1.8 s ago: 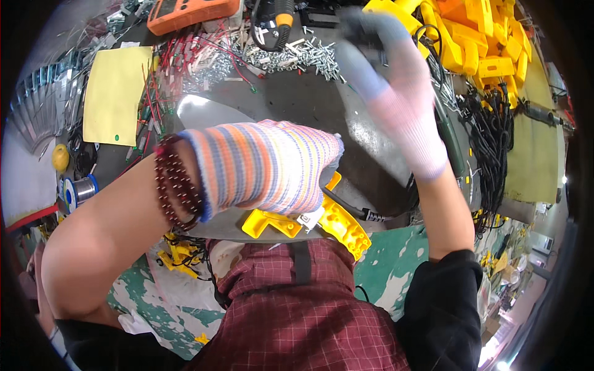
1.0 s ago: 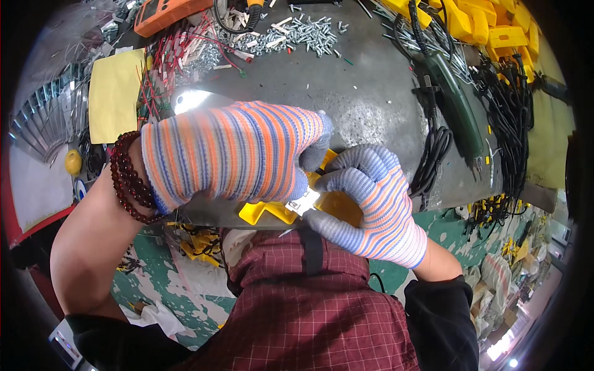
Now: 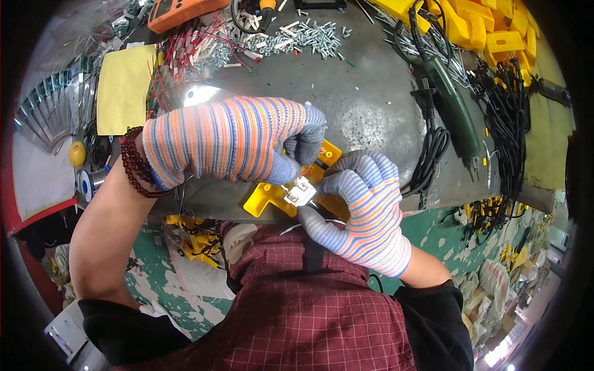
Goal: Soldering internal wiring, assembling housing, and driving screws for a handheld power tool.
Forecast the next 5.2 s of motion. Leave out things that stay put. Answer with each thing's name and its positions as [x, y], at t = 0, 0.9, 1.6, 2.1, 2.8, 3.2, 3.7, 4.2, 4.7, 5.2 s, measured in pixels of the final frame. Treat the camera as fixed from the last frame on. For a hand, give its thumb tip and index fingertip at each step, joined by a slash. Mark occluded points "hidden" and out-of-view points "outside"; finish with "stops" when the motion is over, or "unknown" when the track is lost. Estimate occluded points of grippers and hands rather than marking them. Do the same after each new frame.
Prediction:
yellow tool housing with metal blade: [292, 181] [289, 167] [289, 167] [289, 167] [289, 167] [289, 167] [289, 167] [298, 172] [275, 174] [277, 164]
white wired switch block: [300, 192] [305, 189] [304, 193] [310, 188] [303, 194] [302, 193] [299, 201] [310, 185] [310, 185] [299, 172]
black power cord: [428, 160] [428, 160] [428, 160] [428, 160] [428, 160] [428, 160] [428, 160] [428, 162] [436, 132] [415, 137]
left hand: [294, 178]/[301, 157] [314, 205]/[291, 192] [309, 205]/[291, 196] [312, 206]/[296, 196] [311, 205]/[298, 196] [310, 204]/[295, 197] [306, 205]/[293, 199] [243, 185]/[273, 169] [239, 205]/[255, 170] [247, 210]/[264, 170]
right hand: [316, 211]/[329, 186] [298, 154]/[311, 141] [302, 170]/[305, 154] [286, 162]/[290, 140] [295, 178]/[305, 164] [295, 178]/[302, 167] [311, 203]/[300, 184] [394, 209]/[393, 191] [384, 145]/[389, 131] [282, 195]/[306, 163]

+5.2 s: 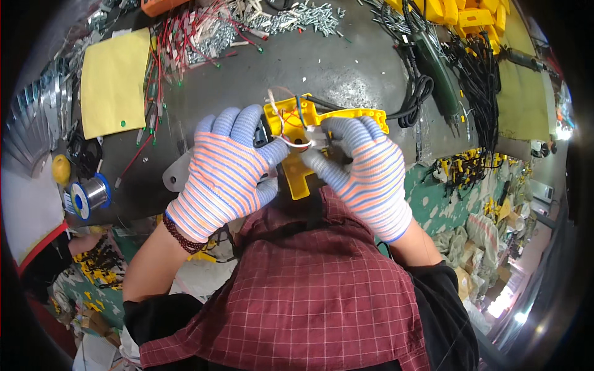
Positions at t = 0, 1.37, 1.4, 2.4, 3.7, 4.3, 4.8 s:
yellow tool housing with metal blade: [292, 134] [299, 136] [301, 136] [294, 141] [293, 135] [269, 169] [261, 194]
white wired switch block: [316, 139] [308, 133] [311, 131] [299, 132] [292, 130] hidden hidden
black power cord: [415, 100] [415, 100] [415, 100] [415, 100] [413, 97] [392, 107] [408, 98]
left hand: [267, 185]/[281, 142] [266, 170]/[280, 122] [271, 173]/[283, 122] [253, 170]/[268, 123] [280, 165]/[298, 139] [256, 190]/[254, 159] [252, 206]/[249, 184]
right hand: [309, 160]/[328, 127] [318, 132]/[310, 117] [325, 135]/[315, 124] [314, 155]/[304, 140] [400, 119]/[402, 94] [381, 110]/[376, 96] [247, 51]/[237, 44]

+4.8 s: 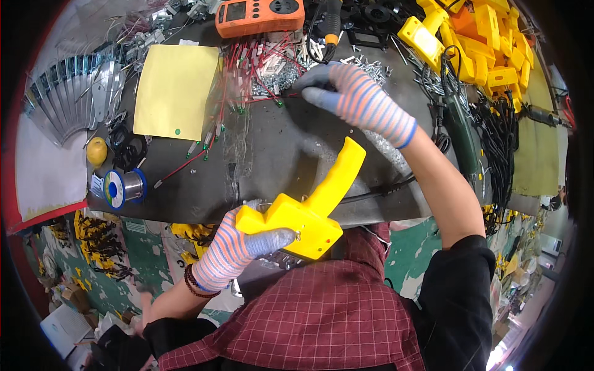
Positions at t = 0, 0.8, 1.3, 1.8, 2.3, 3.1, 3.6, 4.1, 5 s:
yellow tool housing with metal blade: [299, 225] [304, 221] [313, 193] [315, 188] [309, 190] [310, 166] [343, 164] [339, 163] [345, 163]
green electric screwdriver: [461, 134] [461, 134] [461, 134] [461, 134] [461, 134] [450, 109] [503, 198] [474, 220] [486, 217]
left hand: [291, 234]/[288, 214] [295, 235]/[293, 212] [295, 195]/[290, 173] [297, 189]/[291, 169] [291, 188]/[283, 172] [287, 174]/[288, 151] [340, 169]/[342, 157] [339, 173]/[334, 160] [319, 165]/[299, 132]
right hand: [308, 96]/[298, 86] [312, 97]/[307, 83] [469, 213]/[469, 209] [470, 198]/[472, 194] [473, 197]/[472, 193] [445, 128]/[455, 105] [541, 191]/[534, 122] [484, 240]/[510, 158] [504, 241]/[531, 138]

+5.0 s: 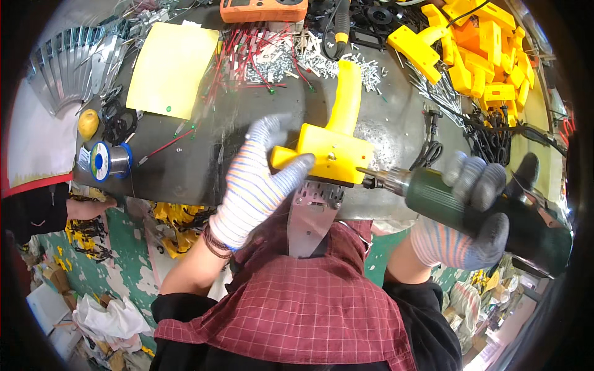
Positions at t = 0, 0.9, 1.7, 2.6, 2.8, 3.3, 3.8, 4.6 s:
yellow tool housing with metal blade: [332, 155] [329, 148] [329, 148] [329, 148] [328, 150] [330, 148] [343, 166] [316, 177]
white wired switch block: hidden hidden hidden hidden hidden hidden [329, 141] [318, 156]
black power cord: [427, 156] [427, 156] [427, 156] [427, 156] [427, 156] [427, 156] [427, 156] [398, 142]
green electric screwdriver: [473, 215] [466, 189] [449, 217] [447, 214] [437, 209] [446, 218] [482, 160] [463, 166]
small silver screw: hidden hidden [311, 172] [330, 172] [325, 163] [331, 166] hidden hidden
left hand: [306, 153]/[289, 120] [256, 56]/[246, 49] [300, 178]/[310, 168] [275, 175]/[261, 154] [291, 152]/[268, 134] [310, 156]/[290, 152] [316, 199]/[327, 162] [314, 215]/[303, 185]
right hand: [491, 240]/[523, 140] [504, 204]/[495, 202] [502, 261]/[517, 149] [459, 249]/[495, 164] [432, 240]/[482, 145] [435, 233]/[462, 180] [486, 155]/[480, 146] [378, 154]/[378, 138]

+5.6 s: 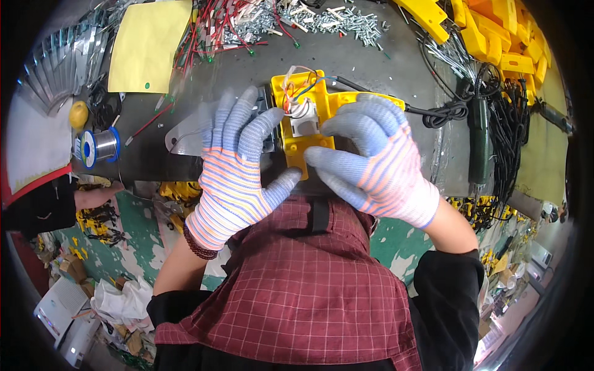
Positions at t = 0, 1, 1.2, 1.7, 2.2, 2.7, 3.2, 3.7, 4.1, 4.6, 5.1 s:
yellow tool housing with metal blade: [302, 116] [301, 115] [301, 112] [304, 116] [318, 118] [322, 118] [312, 113] [302, 117] [303, 117] [297, 126] [301, 122]
black power cord: [444, 113] [444, 113] [444, 113] [447, 102] [433, 113] [440, 109] [453, 108] [458, 105] [464, 100] stops
left hand: [287, 172]/[279, 109] [240, 157]/[215, 106] [242, 157]/[216, 108] [281, 150]/[273, 90] [315, 106]/[319, 79] [312, 122]/[318, 107] [331, 145]/[344, 119] [355, 145]/[363, 116] [364, 143]/[373, 114] [374, 165]/[375, 137] [375, 155]/[377, 129]
right hand: [330, 172]/[321, 157] [333, 132]/[337, 103] [330, 137]/[332, 102] [408, 131]/[408, 108] [415, 122]/[413, 112] [414, 118]/[414, 105] [403, 127]/[404, 117] [406, 130]/[402, 117] [409, 117]/[403, 106] [349, 102]/[343, 85] [343, 114]/[338, 87]

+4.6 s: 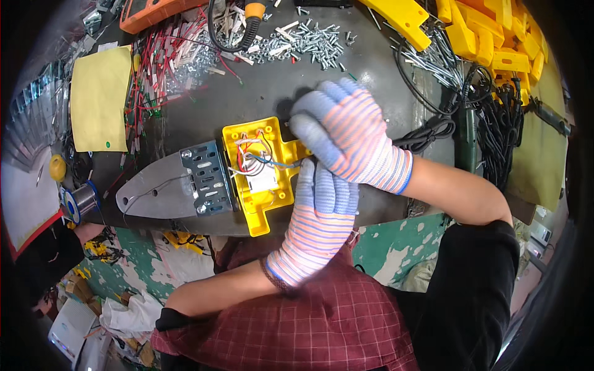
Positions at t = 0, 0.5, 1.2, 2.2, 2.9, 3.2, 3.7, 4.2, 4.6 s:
yellow tool housing with metal blade: [258, 167] [263, 161] [255, 166] [255, 162] [261, 164] [255, 170] [240, 178] [246, 164] [240, 161]
yellow housing cover: [399, 17] [399, 17] [399, 17] [479, 136] [310, 170] [293, 155] [271, 164] [265, 145] [260, 143]
left hand: [343, 199]/[342, 170] [344, 187]/[344, 160] [340, 186]/[346, 159] [334, 182]/[343, 152] [298, 178]/[321, 160] [319, 272]/[333, 258] [244, 215]/[244, 211] [251, 211]/[260, 213] [254, 211]/[258, 208]
right hand: [306, 143]/[300, 122] [300, 157]/[296, 122] [270, 213]/[251, 174] [425, 94]/[418, 90] [304, 166]/[323, 119] [315, 170]/[317, 133] [306, 177]/[299, 137] [311, 130]/[299, 109] [301, 121]/[299, 110]

